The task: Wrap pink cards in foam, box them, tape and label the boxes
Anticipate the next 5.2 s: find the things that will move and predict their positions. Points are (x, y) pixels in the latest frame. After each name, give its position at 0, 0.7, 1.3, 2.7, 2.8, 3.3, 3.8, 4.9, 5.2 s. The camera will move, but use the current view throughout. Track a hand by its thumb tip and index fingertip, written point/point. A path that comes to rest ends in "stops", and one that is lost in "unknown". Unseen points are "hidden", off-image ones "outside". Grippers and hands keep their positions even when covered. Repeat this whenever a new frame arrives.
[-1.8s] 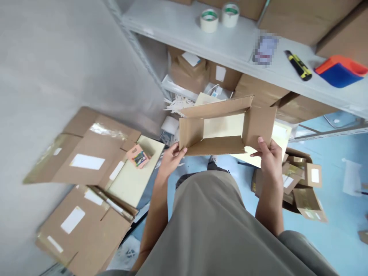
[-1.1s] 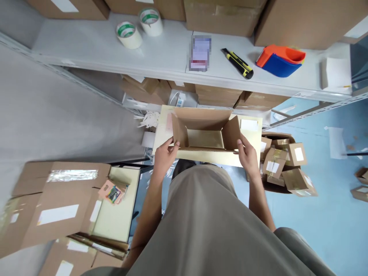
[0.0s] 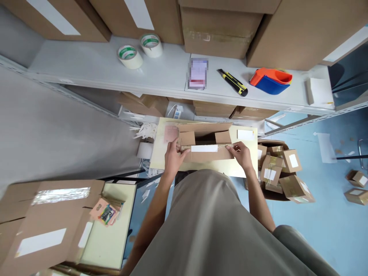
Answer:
orange and blue tape dispenser: (271, 81) (271, 81) (271, 81) (264, 93) (248, 113) (208, 146) (193, 161) (184, 143) (182, 146)
left hand: (188, 149)/(180, 137) (190, 151)/(190, 143) (189, 149)/(191, 142) (227, 131)/(231, 125) (222, 139)/(223, 135) (201, 161)/(199, 159) (172, 156)/(177, 157) (174, 142)/(176, 147) (181, 143)/(183, 148)
right hand: (228, 145)/(232, 149) (227, 147)/(227, 142) (228, 146)/(226, 142) (259, 105)/(264, 102) (246, 123)/(247, 120) (205, 159)/(203, 151) (194, 174)/(199, 164) (171, 144)/(194, 147) (172, 146)/(190, 149)

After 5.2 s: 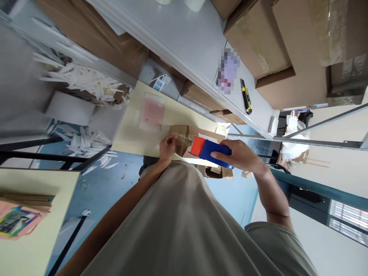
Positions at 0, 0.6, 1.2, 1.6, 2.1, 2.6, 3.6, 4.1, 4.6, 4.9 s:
small cardboard box: (193, 140) (194, 140) (196, 141) (197, 146) (203, 145) (197, 143) (192, 140) (213, 145) stops
orange and blue tape dispenser: (209, 151) (209, 153) (208, 156) (222, 153) (215, 148) (233, 148) (247, 137) (253, 132) (263, 110) (263, 111)
left hand: (179, 135)/(177, 139) (181, 137)/(176, 136) (189, 149)/(192, 141) (188, 148)/(190, 140) (189, 147)/(185, 136) (183, 138)/(180, 135) (181, 137)/(176, 132) (247, 145)/(258, 135) (258, 144)/(271, 133) (222, 148)/(221, 135)
right hand: (209, 153)/(219, 156) (209, 154)/(220, 158) (208, 158)/(218, 160) (220, 153)/(230, 157) (212, 149)/(221, 151) (231, 150)/(233, 152) unknown

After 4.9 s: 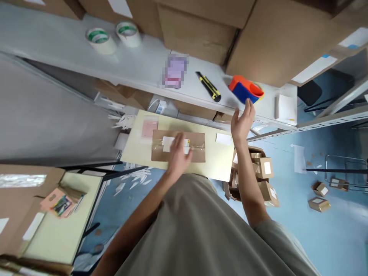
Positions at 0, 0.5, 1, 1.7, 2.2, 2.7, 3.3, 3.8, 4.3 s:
small cardboard box: (178, 146) (177, 147) (188, 153) (175, 142) (173, 146) (180, 136) (186, 142) stops
left hand: (191, 148)/(184, 132) (159, 148)/(157, 144) (164, 149)/(166, 145) (152, 156)/(155, 155) (159, 139)/(160, 133) (158, 144)/(161, 132) (164, 151)/(168, 144) (150, 142)/(148, 132) (147, 142)/(150, 133)
right hand: (235, 112)/(241, 100) (200, 147)/(205, 143) (218, 157)/(223, 152) (192, 167)/(195, 167) (196, 152)/(201, 151) (202, 155)/(213, 149) (197, 160)/(204, 156) (158, 159)/(160, 157) (152, 132)/(154, 131)

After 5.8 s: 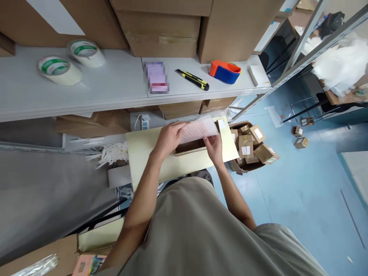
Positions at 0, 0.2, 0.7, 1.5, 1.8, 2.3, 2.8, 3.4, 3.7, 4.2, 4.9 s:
small cardboard box: (195, 143) (197, 138) (197, 139) (183, 142) (179, 147) (180, 147) (180, 146) (188, 143) (188, 143) (187, 142) (184, 143)
pink card in foam sleeve: (197, 130) (202, 134) (190, 141) (190, 141) (190, 141) (190, 141) hidden hidden hidden hidden hidden
left hand: (186, 129)/(190, 126) (192, 133)/(197, 130) (185, 143)/(186, 135) (165, 150)/(157, 142) (159, 157)/(147, 148) (173, 164)/(166, 152) (167, 149)/(158, 142) (177, 148)/(167, 143) (176, 148)/(170, 142) (177, 143)/(175, 138) (222, 104)/(224, 100)
right hand: (204, 137)/(209, 132) (216, 138)/(222, 131) (218, 137)/(221, 133) (206, 142)/(204, 138) (194, 134)/(201, 126) (193, 128)/(195, 131) (199, 145)/(198, 140) (207, 141)/(205, 135) (206, 143)/(204, 136) (205, 142)/(202, 136) (223, 80)/(222, 78)

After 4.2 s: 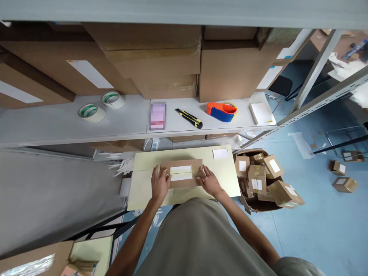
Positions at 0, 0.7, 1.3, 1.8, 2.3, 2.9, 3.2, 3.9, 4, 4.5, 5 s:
orange and blue tape dispenser: (221, 112) (222, 111) (182, 170) (162, 182) (160, 189) (156, 202) (164, 192) (146, 185) (145, 185) stops
left hand: (171, 173)/(170, 167) (211, 147)/(214, 142) (176, 183)/(177, 181) (140, 190)/(135, 178) (132, 199)/(135, 188) (142, 195)/(155, 196) (145, 180)/(154, 182) (163, 172)/(166, 173) (162, 173)/(166, 173) (163, 180)/(162, 166) (168, 177)/(171, 171)
right hand: (199, 176)/(199, 167) (221, 118)/(221, 115) (177, 180)/(184, 174) (159, 191)/(169, 181) (158, 199)/(165, 182) (151, 207)/(168, 203) (154, 200)/(178, 197) (140, 188)/(160, 190) (139, 190)/(158, 190) (139, 191)/(160, 189) (140, 194)/(157, 189)

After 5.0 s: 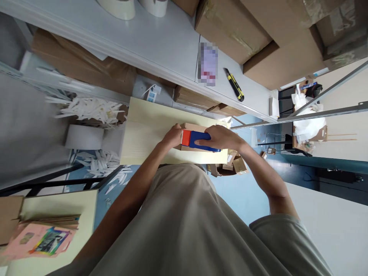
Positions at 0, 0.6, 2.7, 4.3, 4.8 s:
small cardboard box: (197, 138) (201, 138) (205, 138) (203, 138) (208, 137)
orange and blue tape dispenser: (199, 140) (217, 140) hidden (255, 95) (255, 95)
left hand: (185, 137)/(189, 132) (186, 141)/(185, 132) (189, 131)/(177, 127) (193, 138)/(181, 138) (187, 139)/(183, 139)
right hand: (193, 145)/(209, 144) (211, 144)/(222, 146) unknown

